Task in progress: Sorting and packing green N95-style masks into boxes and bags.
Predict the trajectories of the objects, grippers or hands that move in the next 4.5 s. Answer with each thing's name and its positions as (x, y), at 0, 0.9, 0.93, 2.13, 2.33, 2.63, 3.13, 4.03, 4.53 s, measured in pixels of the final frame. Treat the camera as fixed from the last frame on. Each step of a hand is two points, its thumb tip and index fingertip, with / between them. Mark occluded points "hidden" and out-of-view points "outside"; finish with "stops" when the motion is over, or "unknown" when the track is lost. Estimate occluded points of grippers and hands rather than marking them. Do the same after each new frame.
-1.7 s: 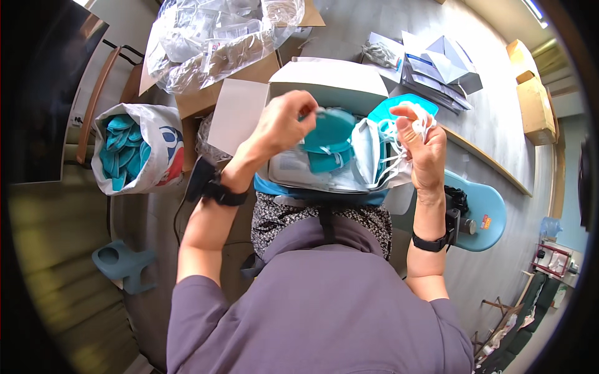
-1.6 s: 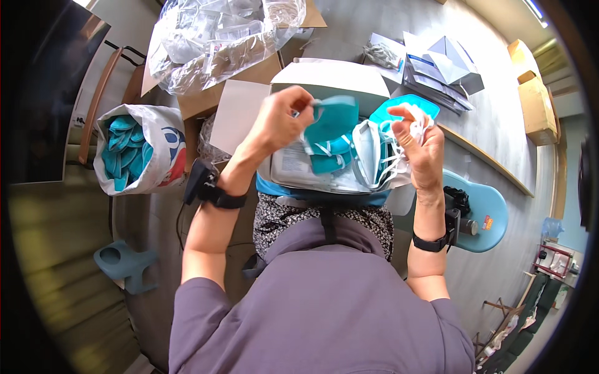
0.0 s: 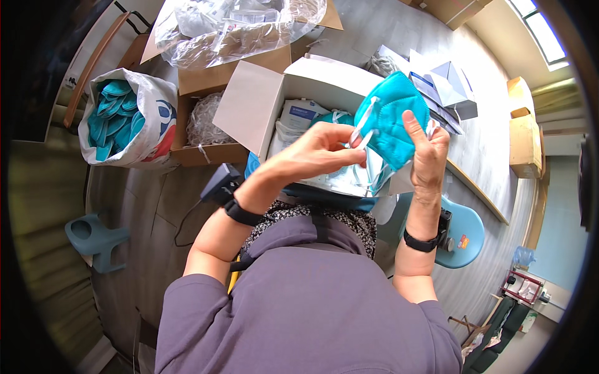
bunch of teal masks with white straps: (382, 170) (349, 161) (348, 161) (380, 143) (397, 159) (386, 172) (389, 169) (384, 182) (383, 180)
teal folded mask: (391, 117) (363, 93) (363, 92) (374, 121) (367, 119) hidden hidden hidden hidden
teal folded mask: hidden hidden hidden (339, 121) (339, 121) (339, 121) (342, 136) (414, 111) (402, 103)
left hand: (368, 155)/(364, 160) (364, 115)/(349, 142) (362, 117)/(347, 144) (313, 149)/(297, 164) (309, 138)/(297, 151) (346, 111)/(349, 94) (319, 141)/(311, 124) (361, 91)/(355, 66) (363, 113)/(356, 113)
right hand: (405, 114)/(401, 117) (356, 114)/(346, 106) (353, 117)/(344, 115) (435, 127)/(441, 133) (435, 124)/(441, 130) (435, 121)/(433, 124) (436, 129)/(436, 135) (404, 123)/(428, 151) (420, 108)/(424, 132)

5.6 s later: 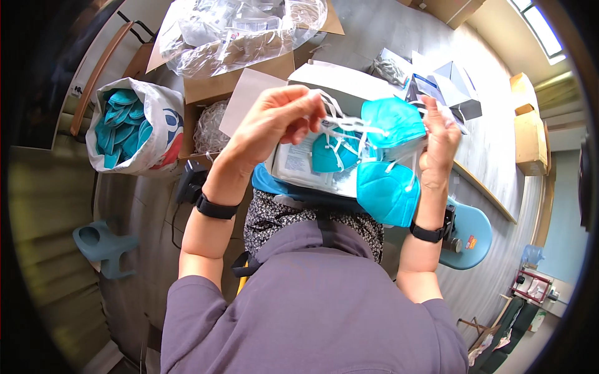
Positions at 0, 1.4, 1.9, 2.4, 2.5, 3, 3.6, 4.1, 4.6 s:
bunch of teal masks with white straps: (388, 178) (374, 156) (387, 170) (390, 174) (392, 174) (402, 163) (381, 179) (379, 183) (389, 175)
teal folded mask: (393, 122) (348, 132) (360, 139) (388, 141) (394, 143) hidden hidden hidden hidden
teal folded mask: (334, 153) (334, 153) (334, 153) (329, 161) (331, 158) (356, 122) (389, 117) (392, 117) (405, 103)
left hand: (315, 92)/(318, 113) (302, 163)/(282, 181) (338, 123)/(351, 125) (316, 152)/(308, 142) (318, 150)/(312, 141) (321, 107)/(341, 101) (319, 111)/(330, 104) (374, 126)/(363, 124) (339, 129)/(335, 150)
right hand: (429, 98)/(427, 108) (422, 142)/(426, 157) (424, 142)/(417, 154) (424, 146)/(414, 135) (422, 148)/(412, 137) (423, 132)/(423, 125) (410, 123)/(422, 143) (420, 118)/(426, 136) (437, 114)/(439, 129)

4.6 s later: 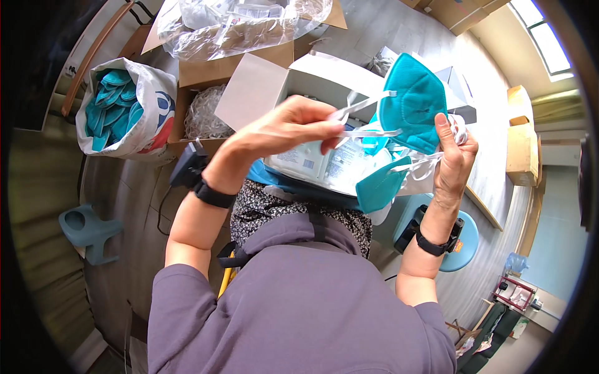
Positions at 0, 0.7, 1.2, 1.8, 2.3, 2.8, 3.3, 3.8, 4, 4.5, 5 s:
bunch of teal masks with white straps: (386, 173) (356, 148) (343, 154) (374, 140) (386, 137) (369, 136) (348, 138) (336, 122) stops
teal folded mask: (412, 103) (353, 95) hidden hidden hidden hidden hidden hidden hidden hidden hidden
teal folded mask: hidden hidden hidden hidden hidden hidden hidden hidden hidden (346, 91) (329, 111)
left hand: (340, 123)/(333, 144) (342, 97)/(335, 127) (353, 115)/(341, 140) (363, 156)/(350, 180) (337, 168)/(325, 176) (347, 138)/(348, 132) (317, 114)/(317, 103) (304, 153)/(336, 138) (325, 152)/(335, 150) (346, 105)/(340, 105) (317, 120)/(316, 109)
right hand: (438, 117)/(439, 132) (376, 123)/(387, 93) (365, 120)/(363, 123) (424, 111)/(415, 113) (444, 115)/(442, 113) (403, 91)/(393, 99) (356, 93)/(350, 88) (373, 132)/(372, 115) (377, 124)/(376, 113) (349, 124)/(359, 115) (402, 103)/(404, 105)

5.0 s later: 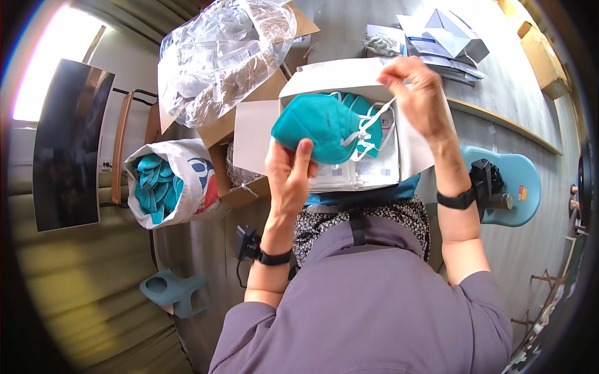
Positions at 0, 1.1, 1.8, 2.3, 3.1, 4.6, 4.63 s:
teal folded mask: (316, 127) (304, 132) (335, 139) (320, 117) (292, 121) (310, 196) (310, 195)
left hand: (308, 141)/(305, 130) (323, 146)/(318, 134) (307, 155)/(315, 146) (316, 138)/(314, 141) (292, 143)/(286, 144) (320, 149)/(324, 146) (321, 151)/(325, 148)
right hand: (383, 82)/(385, 83) (337, 143)/(339, 139) (348, 125)/(339, 115) (340, 125)/(342, 113) (336, 130)/(339, 121) (355, 127)/(353, 113) (355, 130)/(354, 115)

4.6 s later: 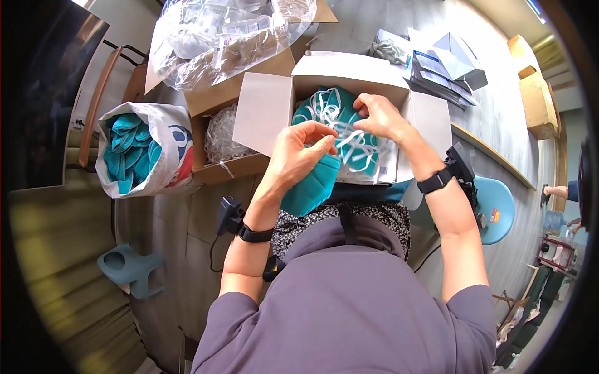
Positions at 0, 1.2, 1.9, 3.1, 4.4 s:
teal folded mask: (311, 182) (340, 171) (315, 182) (323, 178) (290, 180)
teal folded mask: (358, 142) (353, 97) (319, 95) (328, 100) (297, 108)
left hand: (332, 138)/(334, 136) (348, 117)/(342, 120) (320, 127)/(322, 123) (339, 126)/(334, 118) (273, 123)/(272, 124)
right hand: (357, 125)/(358, 110) (370, 121)/(378, 109) (399, 101)/(398, 93) (369, 97)/(370, 90) (380, 95)/(379, 89)

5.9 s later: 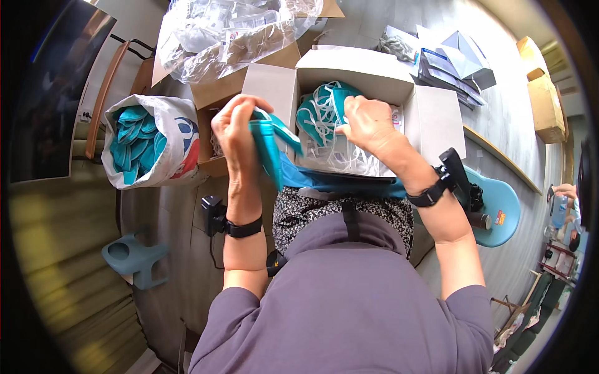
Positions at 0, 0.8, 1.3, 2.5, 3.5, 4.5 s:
teal folded mask: (268, 157) (325, 173) (322, 184) (305, 192) (323, 179) (262, 178)
teal folded mask: (279, 131) (333, 162) (333, 171) (315, 180) (336, 161) (278, 164)
teal folded mask: (344, 103) (347, 95) (337, 111) (362, 110) (324, 85) (277, 147)
left hand: (248, 102)/(262, 112) (346, 120)/(325, 119) (334, 133)/(326, 137) (336, 139)/(317, 123) (319, 111)/(313, 116) (239, 105)/(255, 131)
right hand: (337, 122)/(356, 117) (355, 116)/(354, 114) (401, 84)/(399, 85) (380, 101)/(377, 99) (336, 134)/(339, 123) (352, 110)/(362, 108)

